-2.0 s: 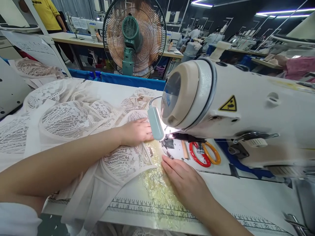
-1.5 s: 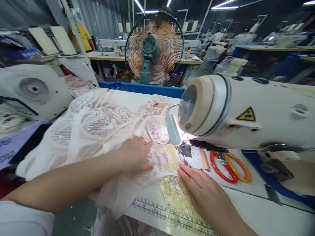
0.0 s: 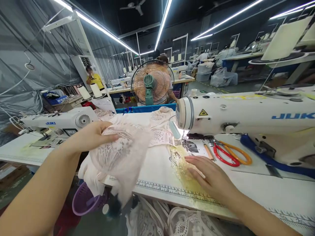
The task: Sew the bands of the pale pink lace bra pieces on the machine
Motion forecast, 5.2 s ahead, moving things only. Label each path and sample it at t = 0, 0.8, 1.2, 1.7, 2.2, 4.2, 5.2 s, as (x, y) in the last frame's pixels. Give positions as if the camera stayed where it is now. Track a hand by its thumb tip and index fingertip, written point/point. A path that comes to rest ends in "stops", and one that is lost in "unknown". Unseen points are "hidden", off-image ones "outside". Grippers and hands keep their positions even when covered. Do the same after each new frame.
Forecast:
pale pink lace bra piece: (121, 154) (166, 188) (182, 205) (190, 211) (179, 174) (167, 162) (163, 157)
left hand: (119, 140)/(117, 137) (145, 182)/(143, 165) (158, 193)/(163, 173) (169, 184)/(170, 179) (152, 164)/(161, 173) (151, 151)/(150, 152) (155, 189)/(162, 184)
right hand: (190, 169)/(184, 162) (193, 203)/(189, 204) (212, 213)/(205, 213) (215, 203)/(225, 219) (217, 182)/(207, 176) (173, 180)/(170, 181) (170, 183)/(165, 185)

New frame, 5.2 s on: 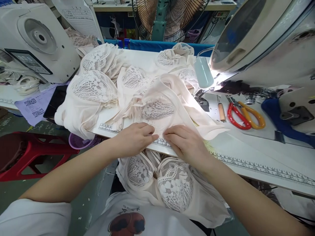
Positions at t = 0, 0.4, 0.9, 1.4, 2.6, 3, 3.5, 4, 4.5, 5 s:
left hand: (151, 142)/(158, 137) (145, 142)/(157, 137) (144, 142)/(156, 138) (130, 127)/(132, 127) (126, 131)/(125, 134) (125, 131)/(125, 134) (136, 161)/(136, 145) (126, 141)/(133, 136) (127, 134)/(127, 132) (127, 132)/(128, 131)
right hand: (169, 138)/(163, 139) (167, 141)/(162, 141) (167, 142)/(159, 140) (167, 144)/(158, 141) (165, 147)/(158, 142) stops

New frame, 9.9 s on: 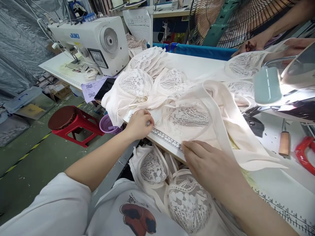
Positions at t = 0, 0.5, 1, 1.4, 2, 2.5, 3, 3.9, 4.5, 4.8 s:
pale pink lace bra piece: (199, 118) (200, 118) (199, 118) (199, 117) (196, 117) (194, 120) (192, 120) (192, 117) (196, 118) (196, 118)
right hand: (189, 155)/(182, 146) (189, 155)/(182, 146) (191, 155)/(182, 147) (190, 153)/(181, 147) (189, 151)/(182, 149) (180, 152)/(182, 152) (177, 149)/(182, 151) (180, 153)/(182, 153) (190, 156)/(179, 150) (191, 155)/(180, 149)

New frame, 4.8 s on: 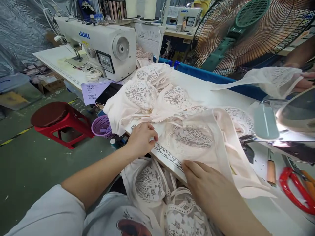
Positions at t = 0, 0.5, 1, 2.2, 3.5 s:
right hand: (193, 176)/(182, 168) (194, 177)/(186, 177) (196, 178)/(188, 179) (198, 179)/(188, 182) (197, 180)/(186, 180)

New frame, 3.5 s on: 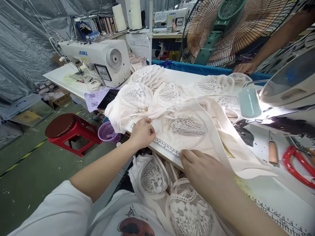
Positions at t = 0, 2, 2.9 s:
pale pink lace bra piece: (197, 128) (200, 166) hidden
left hand: (153, 134)/(154, 135) (172, 167)/(187, 157) unknown
right hand: (195, 167)/(185, 169) (225, 166)/(211, 157) outside

